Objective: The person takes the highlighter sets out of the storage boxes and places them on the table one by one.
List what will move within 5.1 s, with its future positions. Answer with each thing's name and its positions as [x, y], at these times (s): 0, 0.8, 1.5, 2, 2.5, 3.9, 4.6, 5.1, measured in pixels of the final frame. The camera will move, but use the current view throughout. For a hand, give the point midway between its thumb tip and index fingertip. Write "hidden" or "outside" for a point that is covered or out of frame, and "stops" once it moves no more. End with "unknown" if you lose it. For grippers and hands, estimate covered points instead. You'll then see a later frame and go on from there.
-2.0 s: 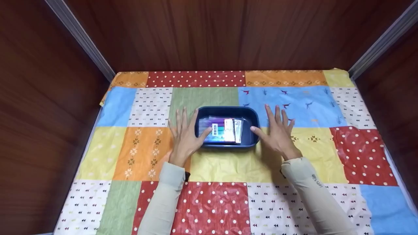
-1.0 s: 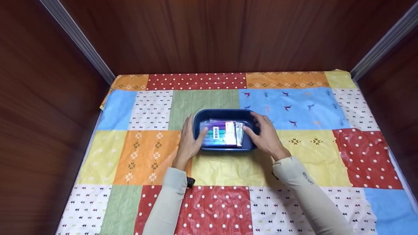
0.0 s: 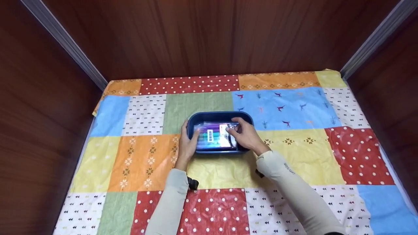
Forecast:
clear pack of blue, green and purple highlighters: [212, 136] [212, 135] [212, 137] [211, 136] [211, 136] [212, 136] [218, 131] [221, 128]

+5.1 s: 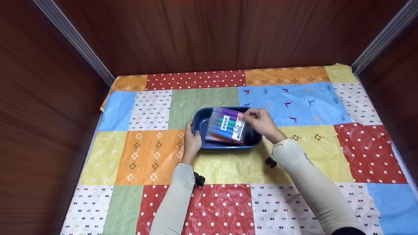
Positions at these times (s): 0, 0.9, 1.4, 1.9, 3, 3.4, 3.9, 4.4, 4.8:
clear pack of blue, green and purple highlighters: [227, 123] [239, 114] [249, 112] [257, 113] [271, 110] [276, 110] [279, 113] [279, 118] [278, 121]
right hand: [245, 116] [259, 113] [268, 113] [276, 117] [288, 118] [292, 119] [295, 123] [295, 127] [294, 131]

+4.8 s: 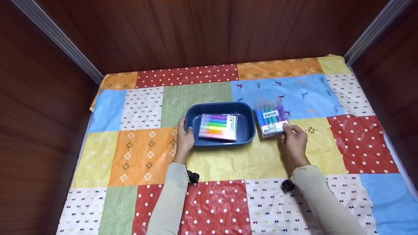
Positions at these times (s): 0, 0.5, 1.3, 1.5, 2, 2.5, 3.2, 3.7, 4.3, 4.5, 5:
clear pack of blue, green and purple highlighters: [271, 116] [270, 122] [267, 123] stops
right hand: [287, 125] [286, 128] [283, 132] [284, 134] [285, 136] [286, 137] [288, 131] [275, 111] [243, 105] [239, 105] [234, 114]

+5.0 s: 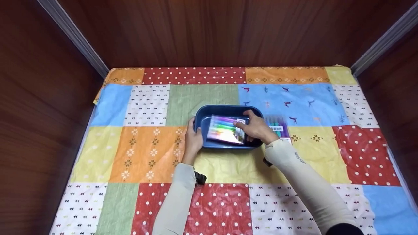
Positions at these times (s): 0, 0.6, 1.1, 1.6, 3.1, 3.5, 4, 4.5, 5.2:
clear pack of neon rainbow highlighters: [227, 129] [226, 129] [225, 129] [225, 131] [228, 130] [236, 125] [245, 121] [249, 117] [260, 113]
right hand: [241, 117] [242, 121] [243, 124] [243, 125] [245, 126] [255, 122] [263, 119] [268, 119] [279, 118]

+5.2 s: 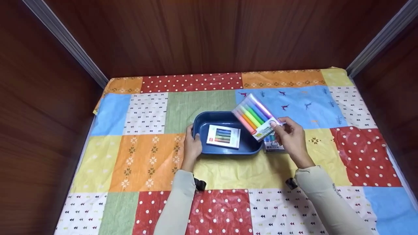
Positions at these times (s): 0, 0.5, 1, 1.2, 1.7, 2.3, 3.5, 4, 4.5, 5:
clear pack of neon rainbow highlighters: [256, 117] [265, 116] [275, 114] [280, 113] [291, 114] [299, 118] [304, 130] [306, 132] stops
right hand: [275, 122] [283, 122] [293, 121] [299, 120] [307, 121] [316, 126] [321, 136] [321, 140] [322, 141] [322, 143]

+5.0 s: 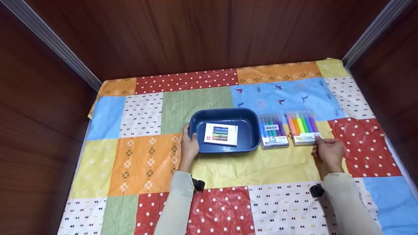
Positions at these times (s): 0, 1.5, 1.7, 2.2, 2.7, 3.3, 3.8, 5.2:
right hand: [321, 136] [313, 114] [303, 112] [275, 104] [255, 106] [237, 116] [231, 124] [233, 136]

